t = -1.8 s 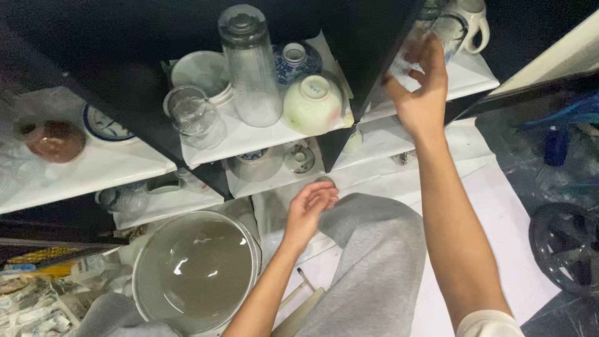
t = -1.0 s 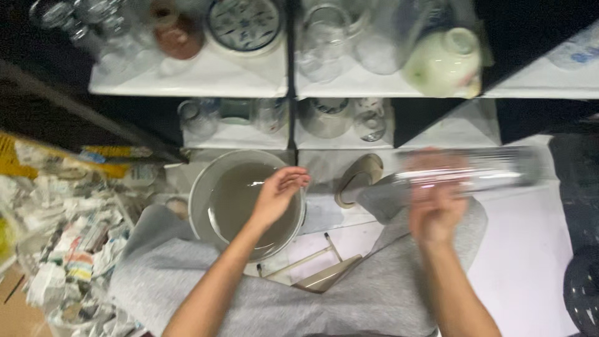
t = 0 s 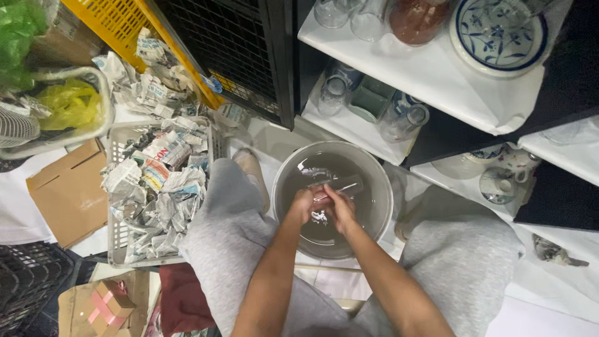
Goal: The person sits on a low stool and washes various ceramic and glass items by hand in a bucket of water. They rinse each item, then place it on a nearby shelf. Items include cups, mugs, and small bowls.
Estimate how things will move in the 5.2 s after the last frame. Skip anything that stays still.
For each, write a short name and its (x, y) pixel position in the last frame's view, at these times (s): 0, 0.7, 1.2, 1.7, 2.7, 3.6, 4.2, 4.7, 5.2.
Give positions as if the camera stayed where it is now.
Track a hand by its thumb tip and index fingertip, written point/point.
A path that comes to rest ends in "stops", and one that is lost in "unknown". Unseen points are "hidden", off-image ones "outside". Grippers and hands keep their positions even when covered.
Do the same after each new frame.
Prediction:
tall clear glass: (337, 190) (327, 195) (335, 189) (335, 188) (328, 193) (332, 194) (338, 188) (322, 196) (321, 204)
left hand: (314, 188)/(324, 189) (308, 187)/(310, 184) (312, 182)/(307, 187) (322, 175)/(323, 184) (316, 182)/(327, 186) (317, 180)/(313, 184) (337, 169)/(335, 178) (315, 162)/(314, 174) (312, 169)/(305, 177)
right hand: (327, 187)/(328, 193) (342, 182)/(356, 193) (327, 183)/(344, 175) (322, 188)/(342, 170) (315, 195)/(329, 175) (346, 183)/(358, 186) (350, 175)/(349, 179) (327, 183)/(324, 193) (321, 191)/(323, 191)

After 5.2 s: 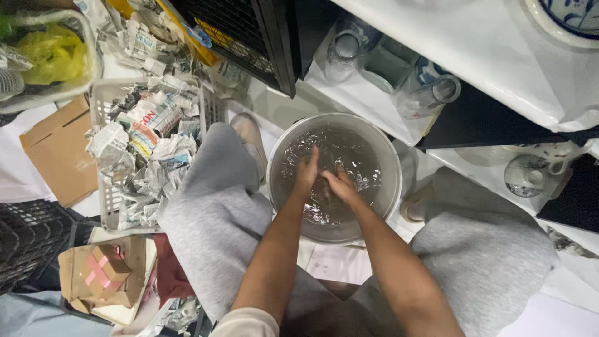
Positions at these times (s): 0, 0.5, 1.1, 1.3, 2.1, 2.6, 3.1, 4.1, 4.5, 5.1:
tall clear glass: (323, 185) (328, 200) (332, 179) (336, 177) (325, 176) (341, 170) (345, 166) (324, 165) (330, 175) (332, 171)
left hand: (314, 146)/(307, 154) (330, 168)/(332, 184) (338, 195)/(327, 183) (336, 176)/(319, 188) (315, 158)/(314, 164) (358, 176)/(335, 159) (367, 169)/(342, 154) (326, 150)/(302, 142) (316, 167)/(310, 171) (324, 155)/(298, 156)
right hand: (323, 172)/(325, 171) (334, 170)/(333, 179) (342, 161)/(346, 172) (350, 159)/(352, 164) (339, 161)/(334, 174) (354, 158)/(343, 161) (361, 152)/(350, 151) (353, 153)/(348, 153) (343, 161)/(360, 156) (334, 195)/(351, 162)

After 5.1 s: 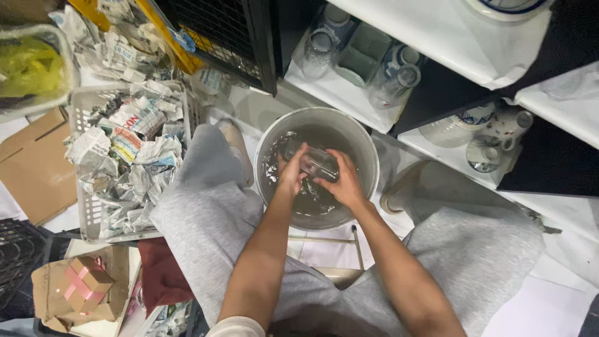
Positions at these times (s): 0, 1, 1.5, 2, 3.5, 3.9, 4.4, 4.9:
tall clear glass: (313, 161) (344, 149) (345, 148) (326, 160) (373, 167) outside (550, 191) hidden
left hand: (304, 147)/(281, 152) (363, 169)/(347, 130) (366, 160)/(348, 127) (350, 163)/(335, 138) (397, 193)/(408, 145) (557, 236)/(588, 206) (323, 211)/(326, 195) (292, 207)/(293, 192)
right hand: (315, 181)/(329, 149) (327, 177)/(349, 141) (330, 176)/(353, 140) (313, 193)/(332, 165) (334, 175)/(347, 150) outside (534, 178)/(560, 181) (544, 166)/(562, 168)

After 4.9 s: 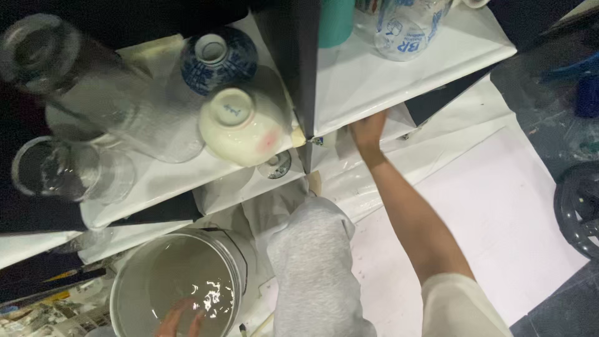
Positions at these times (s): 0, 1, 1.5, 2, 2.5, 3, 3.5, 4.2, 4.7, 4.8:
glass with blue print: (408, 26) (410, 11) (433, 117) (218, 236) (243, 250) (250, 244) (250, 259) (254, 257) (259, 265) (259, 263)
left hand: (200, 311)/(193, 298) (211, 305)/(209, 286) (243, 272)/(242, 243) (153, 296)/(145, 271) (218, 288)/(203, 266) (228, 259)/(231, 260) (220, 256)/(228, 267) (218, 259)/(227, 263) (228, 264)/(239, 262) (228, 261)/(242, 270)
right hand: (353, 107)/(368, 95) (369, 49)/outside (342, 168)/(414, 118) (185, 286)/(186, 237) (226, 278)/(223, 244) (227, 282)/(228, 250) (227, 289)/(226, 257) (223, 261)/(242, 257) (224, 271)/(229, 275) (224, 266)/(229, 272)

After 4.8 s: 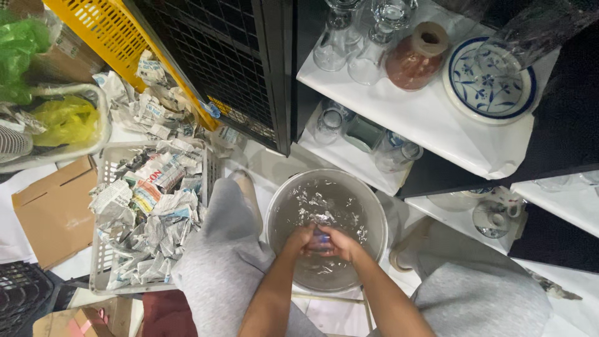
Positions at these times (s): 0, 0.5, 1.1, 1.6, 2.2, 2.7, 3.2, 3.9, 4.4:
glass with blue print: (321, 241) (333, 235) (322, 225) (334, 210) (328, 217) (325, 219) (322, 233) (334, 213) (349, 213)
left hand: (315, 221)/(313, 236) (336, 249)/(338, 221) (332, 237)/(316, 210) (341, 219)/(331, 189) (334, 227)/(325, 194) (322, 228)/(320, 206) (322, 238)/(315, 230) (331, 222)/(330, 192) (359, 228)/(346, 194)
right hand: (321, 225)/(316, 231) (340, 218)/(340, 224) (325, 217)/(330, 222) (326, 213)/(343, 196) (322, 224)/(337, 202) (321, 229)/(334, 215) (319, 236)/(325, 239) (328, 222)/(342, 200) (338, 223)/(359, 195)

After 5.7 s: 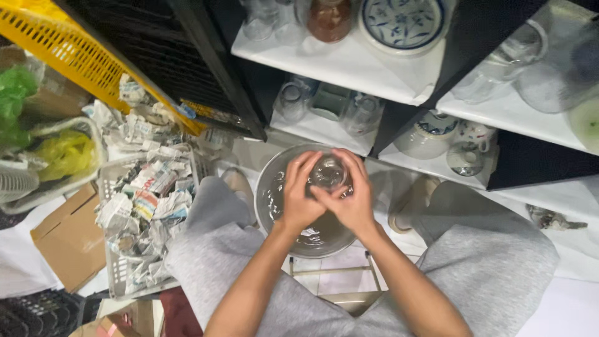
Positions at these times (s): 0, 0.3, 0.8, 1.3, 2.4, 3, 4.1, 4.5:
glass with blue print: (328, 175) (320, 187) (318, 194) (422, 226) (585, 179) hidden hidden hidden
teal mug: hidden hidden hidden hidden outside outside (523, 213) (329, 187)
left hand: (339, 190)/(317, 158) (324, 200)/(318, 176) (319, 208)/(314, 181) (304, 201)/(289, 175) (297, 195)/(290, 185) outside (335, 199)/(339, 192) (307, 182)/(313, 188)
right hand: (319, 193)/(338, 160) (311, 195)/(323, 182) (309, 200)/(317, 183) (408, 245)/(440, 217) (572, 169)/outside outside (516, 235)/(569, 203) (327, 190)/(343, 180)

